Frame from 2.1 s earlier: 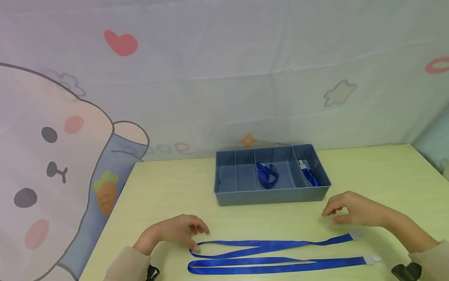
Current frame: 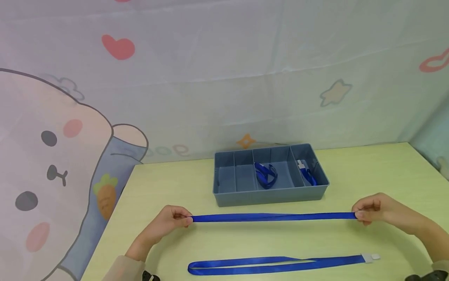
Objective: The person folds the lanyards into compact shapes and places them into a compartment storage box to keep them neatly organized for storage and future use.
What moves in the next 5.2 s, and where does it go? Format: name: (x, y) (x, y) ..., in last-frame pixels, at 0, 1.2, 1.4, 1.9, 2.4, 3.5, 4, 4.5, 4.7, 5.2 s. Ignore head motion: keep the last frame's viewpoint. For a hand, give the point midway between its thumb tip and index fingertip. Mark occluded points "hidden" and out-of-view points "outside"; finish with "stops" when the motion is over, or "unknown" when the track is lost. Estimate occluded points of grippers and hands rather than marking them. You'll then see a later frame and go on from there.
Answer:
blue lanyard with white clip: (274, 217) (276, 202) (276, 202) (273, 213) (275, 216) (279, 207) (277, 206) (278, 211) (286, 217) (275, 209)
left hand: (194, 215) (204, 196) (210, 196) (230, 198) (250, 197) (270, 197) (270, 198) (273, 200) (272, 195) (260, 188)
right hand: (348, 211) (345, 184) (340, 182) (315, 183) (293, 190) (273, 190) (275, 193) (272, 195) (269, 195) (265, 203)

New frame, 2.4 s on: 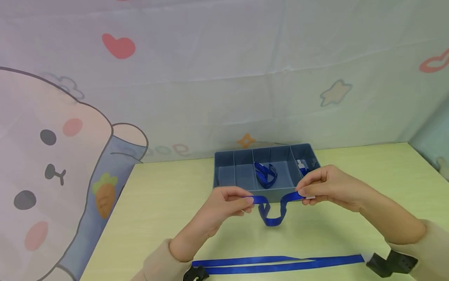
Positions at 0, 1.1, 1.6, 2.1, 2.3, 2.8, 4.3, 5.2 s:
blue lanyard with white clip: (274, 215) (278, 207) (276, 205) (278, 210) (286, 217) (274, 209) (282, 201) (274, 187)
left hand: (249, 197) (270, 197) (270, 198) (273, 199) (271, 195) (260, 187) (239, 190) (234, 186)
right hand: (293, 190) (273, 190) (275, 193) (271, 195) (269, 195) (265, 203) (325, 201) (310, 179)

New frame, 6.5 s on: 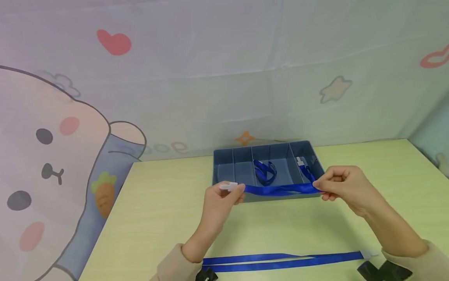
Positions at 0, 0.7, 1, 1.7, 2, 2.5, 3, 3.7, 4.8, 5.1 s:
blue lanyard with white clip: (276, 190) (279, 197) (280, 201) (281, 205) (280, 200) (278, 198) (282, 208) (279, 198) (279, 200) (282, 202)
left hand: (241, 185) (257, 189) (265, 192) (274, 193) (273, 193) (273, 194) (271, 195) (264, 191) (264, 193) (267, 198)
right hand: (308, 183) (295, 187) (287, 190) (276, 192) (277, 189) (274, 193) (272, 195) (275, 195) (279, 194) (283, 200)

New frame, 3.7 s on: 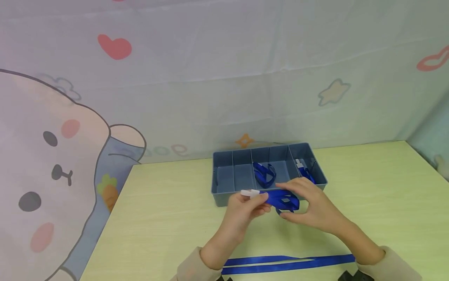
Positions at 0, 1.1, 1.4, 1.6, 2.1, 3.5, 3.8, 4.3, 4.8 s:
left hand: (264, 193) (263, 194) (267, 200) (269, 202) (261, 197) (258, 190) (257, 189) (262, 188) (267, 188)
right hand: (274, 197) (278, 196) (282, 202) (287, 205) (290, 202) (289, 183) (284, 188) stops

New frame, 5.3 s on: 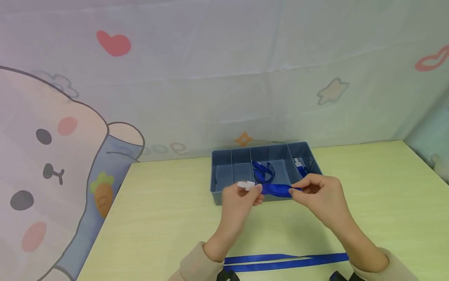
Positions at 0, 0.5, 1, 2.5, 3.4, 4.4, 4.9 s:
left hand: (258, 185) (262, 190) (261, 188) (272, 193) (263, 192) (266, 193) (268, 194)
right hand: (285, 188) (297, 197) (285, 195) (272, 190) (270, 194) (270, 189) (272, 193)

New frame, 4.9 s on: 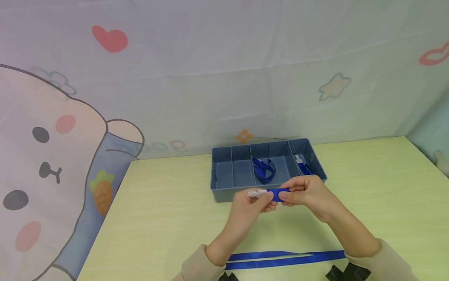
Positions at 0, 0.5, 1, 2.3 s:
blue lanyard with white clip: (276, 194) (274, 197) (271, 198) (256, 183)
left hand: (269, 192) (268, 195) (265, 195) (218, 167)
right hand: (273, 191) (273, 192) (270, 194) (257, 180)

